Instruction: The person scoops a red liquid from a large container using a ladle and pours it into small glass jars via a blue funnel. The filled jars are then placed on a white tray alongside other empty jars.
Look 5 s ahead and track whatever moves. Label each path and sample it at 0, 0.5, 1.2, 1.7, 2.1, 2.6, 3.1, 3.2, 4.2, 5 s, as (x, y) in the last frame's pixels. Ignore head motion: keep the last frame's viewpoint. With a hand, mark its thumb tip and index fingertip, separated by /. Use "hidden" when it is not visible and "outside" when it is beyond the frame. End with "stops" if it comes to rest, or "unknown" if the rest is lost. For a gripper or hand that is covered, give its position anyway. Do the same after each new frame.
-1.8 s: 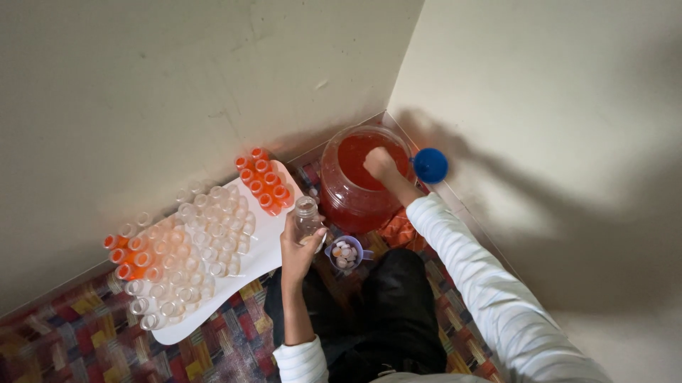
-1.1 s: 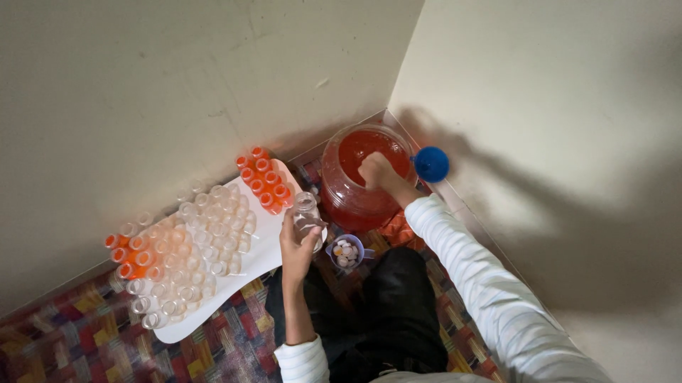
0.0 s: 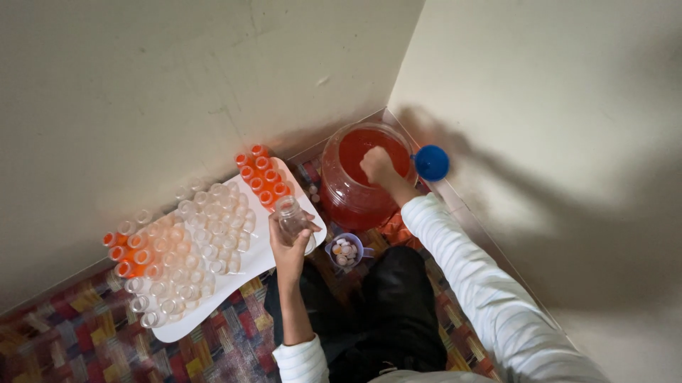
small empty clear jar: (292, 220) (303, 221) (305, 222) (293, 219) (296, 219) (284, 225) (324, 229) (328, 232) stops
teal plastic ladle: hidden hidden (377, 173) (362, 149) (358, 174) (385, 157) (384, 173) (379, 174) hidden (376, 181)
left hand: (311, 227)/(289, 207) (308, 225)/(291, 202) (298, 226)/(297, 201) (304, 226)/(288, 203) (311, 226)/(291, 203) (287, 226)/(278, 212) (343, 240)/(320, 220) (348, 242)/(326, 222) (339, 237)/(326, 222) (350, 240)/(330, 224)
right hand: (372, 172)/(374, 170) (377, 159)/(381, 158) (379, 163)/(384, 162) (371, 154)/(374, 159) (370, 164)/(374, 172) (393, 147)/(396, 150) (388, 170)/(392, 168) (385, 171)/(390, 166) (380, 173)/(381, 167) (380, 173)/(386, 168)

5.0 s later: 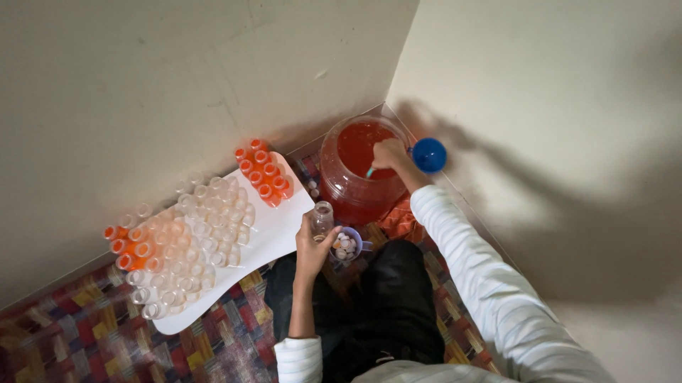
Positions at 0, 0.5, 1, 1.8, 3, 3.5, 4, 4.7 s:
small empty clear jar: (323, 219) (321, 216) (322, 220) (322, 223) (323, 224) (319, 225) (311, 229) (293, 233)
teal plastic ladle: (370, 172) hidden hidden hidden hidden (371, 136) (391, 149) (355, 250)
left hand: (343, 228)/(323, 212) (333, 226)/(320, 211) (339, 226)/(315, 208) (341, 226)/(321, 210) (341, 230)/(322, 212) (330, 228)/(318, 214) (323, 232)/(307, 218) (301, 233)/(285, 221)
right hand: (374, 164)/(380, 159) (372, 166)/(374, 164) (377, 157)/(377, 157) (371, 172)/(374, 169) (375, 166)/(377, 165) (388, 148)/(386, 148) (422, 177)/(419, 168) (363, 238)/(366, 238)

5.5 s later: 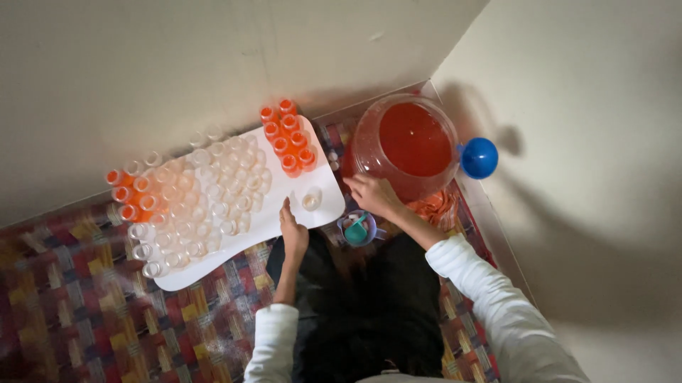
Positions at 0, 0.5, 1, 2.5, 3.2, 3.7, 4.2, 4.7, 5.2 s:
left hand: (297, 229)/(287, 198) (272, 141)/(264, 132) (286, 128)/(273, 124) (290, 133)/(272, 131) (298, 149)/(286, 146) (295, 154)/(284, 148) (269, 134)/(268, 131) (294, 170)/(278, 156) (310, 169)/(292, 160)
right hand: (352, 189)/(345, 182) (307, 107)/(308, 102) (293, 120)/(299, 113) (309, 122)/(315, 113) (304, 144)/(313, 132) (304, 144)/(312, 131) (313, 131)/(317, 122) (308, 163)/(313, 139) (311, 163)/(315, 144)

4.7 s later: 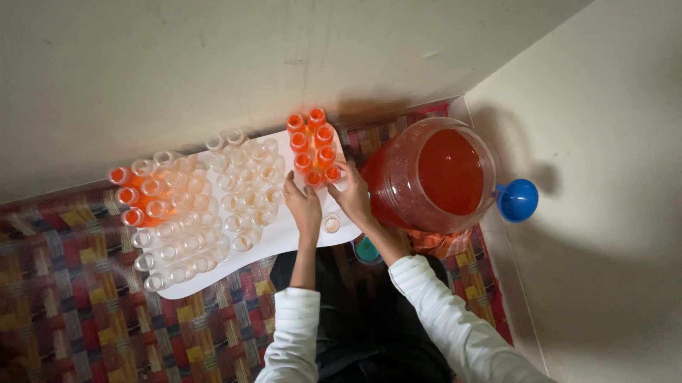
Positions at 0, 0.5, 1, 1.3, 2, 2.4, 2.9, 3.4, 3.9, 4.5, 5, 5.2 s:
left hand: (306, 188)/(291, 171) (324, 188)/(306, 177) (319, 190)/(307, 181) (320, 189)/(305, 178) (329, 188)/(290, 156) (329, 185)/(295, 154) (323, 190)/(290, 156) (311, 196)/(292, 160) (311, 189)/(296, 157) (286, 158)/(287, 142) (287, 172)/(287, 159) (301, 192)/(292, 170)
right hand: (324, 184)/(333, 160) (327, 184)/(333, 164) (326, 183)/(333, 166) (325, 183)/(332, 165) (338, 192)/(342, 158) (336, 190)/(342, 158) (338, 191)/(343, 159) (341, 190)/(345, 159) (342, 189)/(346, 159) (347, 190)/(348, 157) (322, 187)/(334, 161) (324, 186)/(335, 163)

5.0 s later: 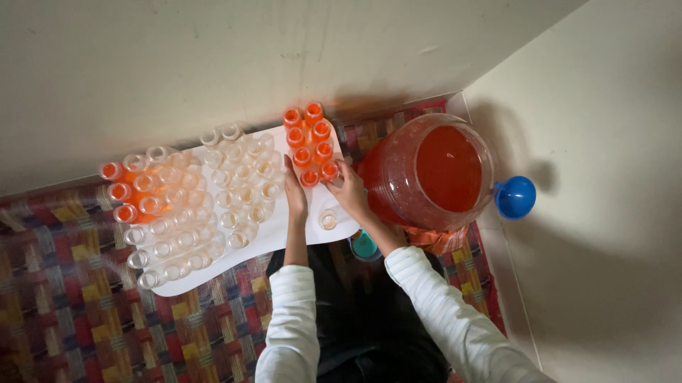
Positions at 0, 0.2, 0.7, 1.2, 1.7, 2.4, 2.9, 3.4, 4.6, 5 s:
small empty clear jar: (328, 218) (328, 218) (328, 218) (328, 218) (328, 218) (343, 237) (380, 258) (375, 236) (368, 244) (372, 239)
teal plastic ladle: (363, 242) (363, 242) (363, 242) (363, 242) (363, 242) (446, 263) (493, 227) (444, 175) hidden (438, 168)
left hand: (284, 168)/(283, 155) (298, 188)/(289, 165) (317, 187)/(299, 169) (306, 216)/(294, 191) (336, 235)/(313, 204) (359, 247)/(340, 224) (392, 268)/(371, 238) (405, 250)/(373, 215) (392, 254)/(367, 221) (384, 247)/(368, 215)
right hand: (319, 183)/(331, 157) (321, 182)/(333, 159) (322, 181)/(333, 159) (360, 210)/(359, 196) (367, 216)/(367, 223) (460, 238)/(458, 244) (478, 186)/(470, 180) (424, 159)/(425, 162) (420, 153)/(417, 159) (443, 153)/(441, 154)

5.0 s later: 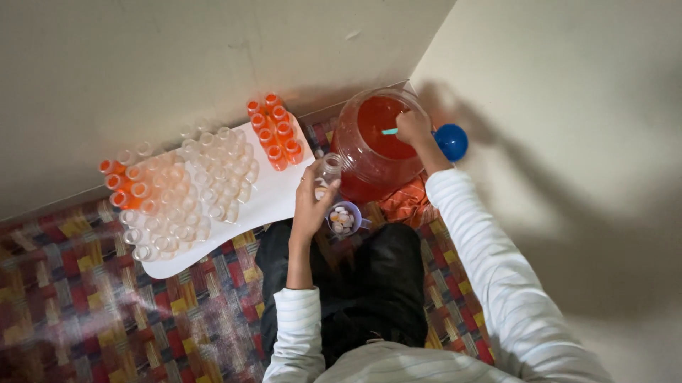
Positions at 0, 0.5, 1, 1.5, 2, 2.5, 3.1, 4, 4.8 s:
small empty clear jar: (327, 176) (328, 178) (336, 176) (331, 175) (345, 174) (348, 171) (343, 176) (346, 178) (351, 178)
teal plastic ladle: (390, 132) (381, 140) (378, 142) (379, 153) hidden hidden (385, 153) hidden (396, 135)
left hand: (338, 182)/(323, 159) (345, 187)/(327, 166) (348, 186)/(331, 166) (340, 181)/(328, 161) (364, 188)/(345, 169) (360, 182)/(343, 160) (363, 188)/(340, 166) (366, 189)/(342, 168) (366, 188)/(347, 165)
right hand: (401, 128)/(400, 130) (387, 137)/(398, 139) (383, 138)/(393, 140) (379, 149)/(391, 145) (386, 146)/(391, 146) (386, 144)/(391, 145) (386, 146)/(390, 145) (390, 140)/(392, 141) (399, 131)/(407, 134)

